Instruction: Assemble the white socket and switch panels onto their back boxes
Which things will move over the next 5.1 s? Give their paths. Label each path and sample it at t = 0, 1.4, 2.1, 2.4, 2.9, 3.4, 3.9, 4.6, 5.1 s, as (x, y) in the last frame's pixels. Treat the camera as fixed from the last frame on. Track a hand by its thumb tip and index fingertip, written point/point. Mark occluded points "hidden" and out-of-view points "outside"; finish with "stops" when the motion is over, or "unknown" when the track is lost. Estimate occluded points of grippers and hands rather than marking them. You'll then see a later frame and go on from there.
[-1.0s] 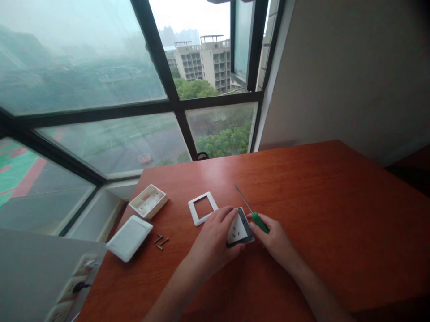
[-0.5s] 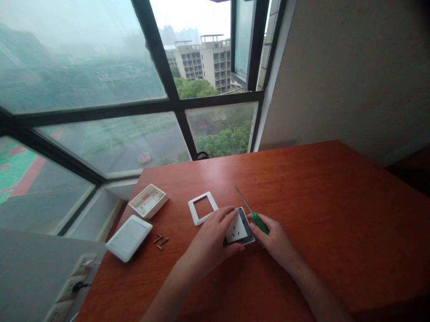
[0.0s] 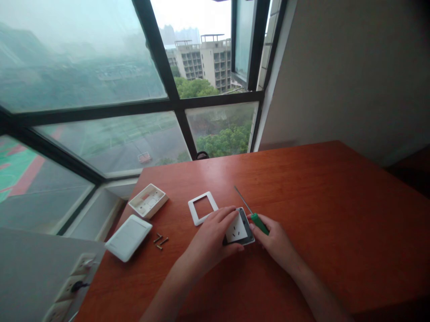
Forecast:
green-handled screwdriver: (255, 217) (259, 217) (257, 216) (257, 216) (258, 216) (258, 216) (258, 216) (260, 214) (298, 203)
small metal screw: (159, 247) hidden hidden (218, 238) (243, 220) (244, 220) (245, 221) hidden hidden
left hand: (240, 249)/(242, 212) (154, 255)/(163, 252) (182, 259)/(191, 254) (216, 242)/(222, 242) (242, 220)/(245, 220) (243, 221)/(246, 221) (244, 223)/(246, 222) (235, 226)/(237, 213) (239, 251)/(236, 213)
right hand: (250, 224)/(245, 221) (253, 223)/(250, 221) (252, 222)/(249, 221) (252, 223)/(248, 221) (252, 222)/(247, 220) (252, 221)/(247, 220) (252, 222)/(247, 220) (257, 220)/(251, 215) (304, 213)/(290, 197)

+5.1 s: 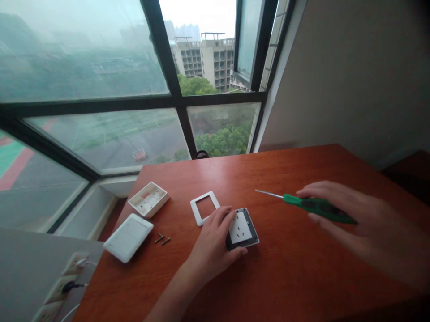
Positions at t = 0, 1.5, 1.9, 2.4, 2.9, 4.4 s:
green-handled screwdriver: (306, 204) (266, 211) (264, 207) (263, 207) stops
right hand: (312, 214)/(298, 198) (269, 215)/(265, 210) (258, 207)/(267, 208) (258, 204)/(270, 202) (258, 200)/(259, 190) (258, 196)/(261, 187)

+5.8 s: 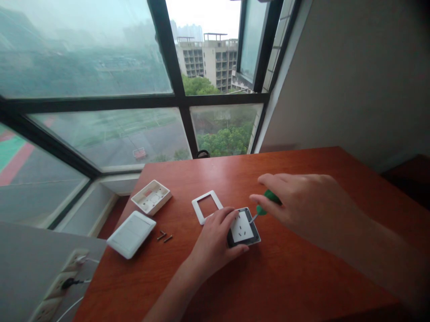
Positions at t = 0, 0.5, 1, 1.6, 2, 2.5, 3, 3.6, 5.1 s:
right hand: (260, 196)/(265, 191) (264, 198)/(257, 182) (260, 203)/(252, 190) (264, 199)/(263, 191) (260, 202)/(254, 186) (265, 205)/(252, 186) (264, 199)/(269, 194) (267, 208)/(260, 196) (260, 201)/(277, 195)

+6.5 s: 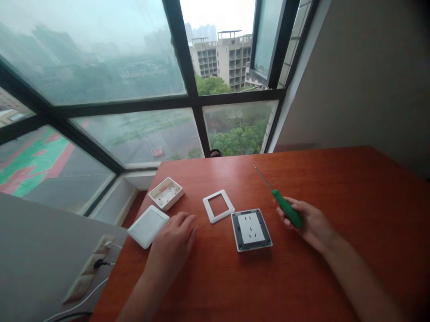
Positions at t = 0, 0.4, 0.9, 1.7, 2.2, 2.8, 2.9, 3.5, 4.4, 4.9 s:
small metal screw: hidden hidden (208, 235) (241, 226) stops
left hand: (196, 227)/(198, 219) (179, 235)/(181, 239) (205, 237)/(209, 237) (235, 227)/(241, 229) (236, 227)/(241, 229) (236, 229)/(241, 228) (236, 229)/(240, 229) (236, 230)/(240, 230) (236, 226)/(239, 224) (236, 225)/(240, 223)
right hand: (290, 202)/(281, 202) (284, 201)/(277, 208) (284, 202)/(277, 209) (281, 203)/(277, 210) stops

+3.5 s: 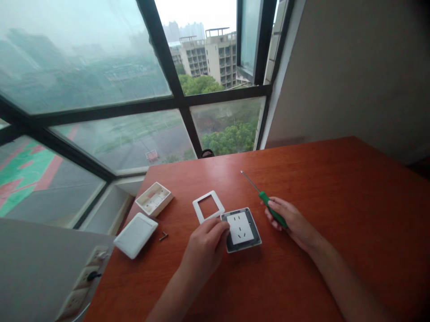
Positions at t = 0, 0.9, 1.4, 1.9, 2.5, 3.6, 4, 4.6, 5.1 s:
green-handled screwdriver: (267, 201) (267, 201) (266, 202) (267, 201) (264, 202) (265, 200) (276, 209) (254, 208) (235, 214)
left hand: (226, 231)/(231, 232) (226, 228)/(229, 226) (227, 227)/(230, 224) (228, 230)/(231, 232) (229, 229)/(230, 232) (231, 239)/(228, 216) (237, 254)/(230, 214) (239, 256)/(231, 216) (240, 254)/(232, 219)
right hand: (268, 201)/(267, 209) (269, 202)/(267, 209) (269, 202)/(267, 208) (269, 202)/(266, 208) (267, 204)/(265, 210) (271, 210)/(264, 202) (280, 212)/(275, 202) (255, 208)/(254, 202) (225, 221)/(236, 216)

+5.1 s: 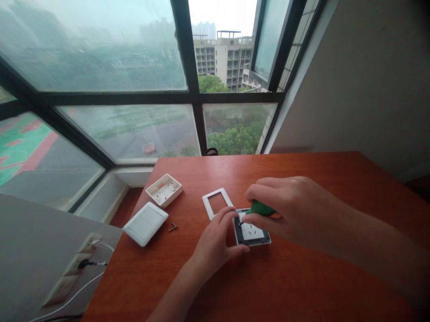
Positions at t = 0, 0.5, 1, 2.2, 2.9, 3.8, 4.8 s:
green-handled screwdriver: (258, 208) (252, 200) (254, 203) (255, 201) (253, 201) (253, 200) (248, 199)
left hand: (247, 251)/(242, 216) (245, 250)/(241, 216) (245, 250)/(242, 215) (244, 248)/(242, 215) (244, 249)/(241, 214) (244, 249)/(242, 213) (240, 239)/(239, 209)
right hand: (248, 214)/(259, 210) (244, 199)/(255, 194) (251, 205)/(257, 202) (247, 203)/(255, 197) (247, 203)/(250, 196) (245, 203)/(249, 195) (247, 200)/(238, 192)

